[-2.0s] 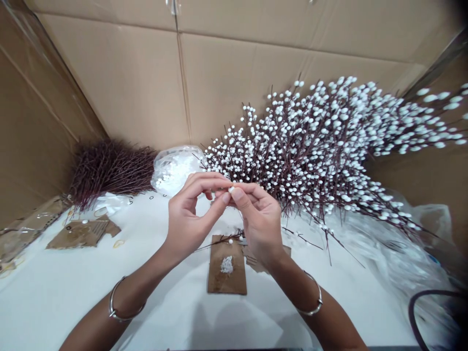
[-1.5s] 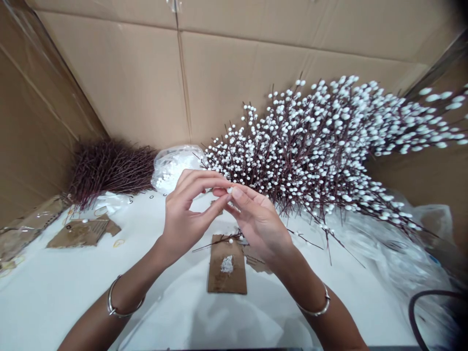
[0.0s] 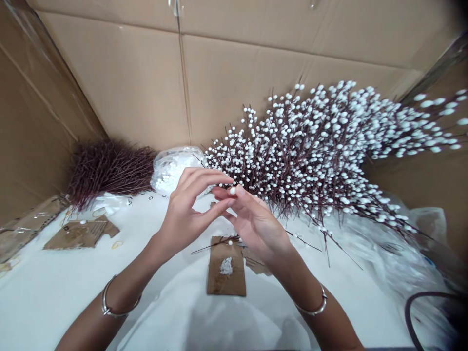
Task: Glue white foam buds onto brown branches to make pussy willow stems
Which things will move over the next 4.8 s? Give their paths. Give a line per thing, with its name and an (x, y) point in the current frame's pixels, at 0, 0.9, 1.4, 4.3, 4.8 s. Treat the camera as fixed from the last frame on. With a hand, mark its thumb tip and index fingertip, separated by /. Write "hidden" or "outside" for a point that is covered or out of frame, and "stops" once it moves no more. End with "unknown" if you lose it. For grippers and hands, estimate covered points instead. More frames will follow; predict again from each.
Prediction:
white foam bud: (233, 190) (224, 193) (206, 208) hidden hidden
left hand: (235, 202)/(235, 184) (205, 181)/(225, 158) (190, 167)/(221, 165) (178, 211)/(177, 207) (182, 214)/(180, 213)
right hand: (238, 185)/(228, 192) (226, 194)/(218, 191) (210, 210)/(202, 205) unknown

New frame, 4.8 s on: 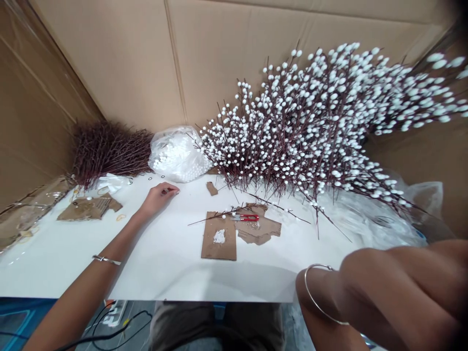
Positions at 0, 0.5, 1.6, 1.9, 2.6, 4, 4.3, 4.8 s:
brown forked branch with a few buds: (221, 214) (221, 214) (189, 166) (187, 150) (197, 167) (203, 176) stops
left hand: (179, 192)/(178, 191) (173, 186)/(175, 185) (180, 184)/(185, 186) (183, 179)/(190, 180) (196, 191)/(198, 193) (196, 195)/(197, 199) stops

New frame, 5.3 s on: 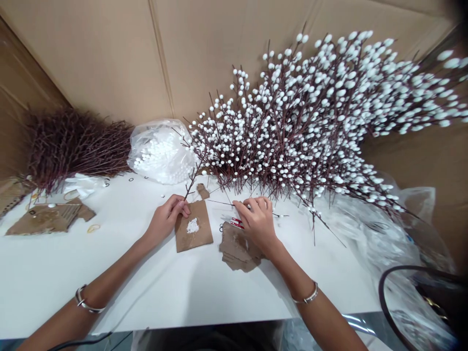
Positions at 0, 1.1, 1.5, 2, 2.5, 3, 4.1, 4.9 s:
brown forked branch with a few buds: (192, 179) (188, 175) (192, 187) (199, 188) (200, 191) stops
thin brown twig with sparse buds: (260, 211) (261, 213) (252, 216) (249, 215) (247, 214) (246, 213) stops
left hand: (184, 201)/(186, 205) (185, 200)/(186, 203) (188, 202)/(190, 206) (192, 205)/(194, 210) stops
right hand: (243, 208)/(235, 204) (236, 217)/(224, 213) (226, 218)/(222, 221) (221, 222)/(218, 225) (221, 223)/(214, 226) (220, 224)/(214, 226) (218, 224)/(211, 226) (215, 225)/(210, 227)

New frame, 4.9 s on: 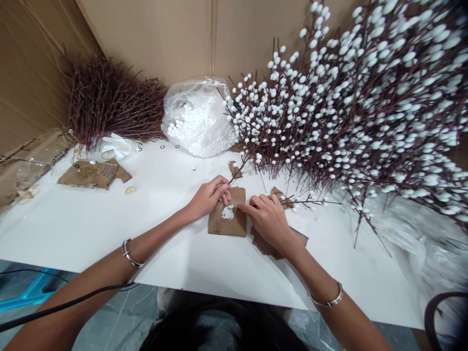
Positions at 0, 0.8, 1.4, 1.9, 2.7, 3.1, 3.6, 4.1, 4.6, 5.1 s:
brown forked branch with a few buds: (238, 170) (239, 170) (256, 180) (266, 187) stops
thin brown twig with sparse buds: (295, 202) (294, 207) (323, 213) (340, 216) (345, 215) stops
left hand: (231, 184)/(230, 190) (232, 188)/(232, 193) (238, 203)/(240, 206) (236, 209)/(241, 212) (231, 210)/(240, 203) stops
right hand: (249, 207)/(242, 209) (275, 198)/(264, 191) (300, 199)/(298, 185) (316, 200)/(317, 184) (320, 199)/(317, 192) (318, 200)/(317, 191) (317, 199)/(316, 192) (318, 199)/(313, 190) stops

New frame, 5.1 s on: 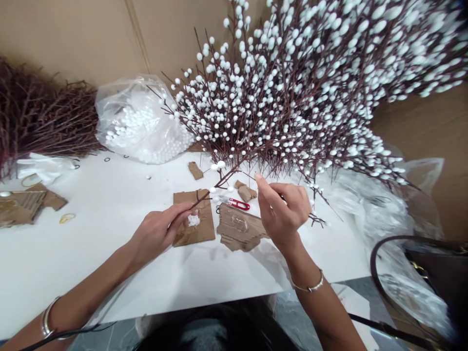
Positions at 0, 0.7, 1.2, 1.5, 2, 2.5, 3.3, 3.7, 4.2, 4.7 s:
brown forked branch with a few buds: (219, 182) (217, 180) (208, 177) (198, 177) (199, 179) (198, 178) (196, 178) (195, 176) (199, 177) (209, 182)
thin brown twig with sparse buds: (284, 198) (283, 197) (281, 196) (268, 200) (253, 198) (249, 195) (246, 192) (249, 191) (272, 189) (295, 182)
left hand: (184, 216)/(194, 206) (182, 212)/(191, 205) (181, 205)/(190, 199) (183, 199)/(187, 198) (183, 197)/(188, 197) (182, 196)/(188, 198) (182, 196)/(186, 198) (182, 195)/(185, 199) (182, 197)/(185, 198) (186, 204)/(189, 201)
right hand: (264, 186)/(253, 177) (263, 186)/(254, 179) (257, 187)/(247, 179) (230, 199)/(223, 197) (216, 207)/(207, 209) (212, 208)/(204, 210) (210, 207)/(202, 210) (218, 199)/(208, 203) (254, 181)/(242, 177) (268, 178)/(257, 170)

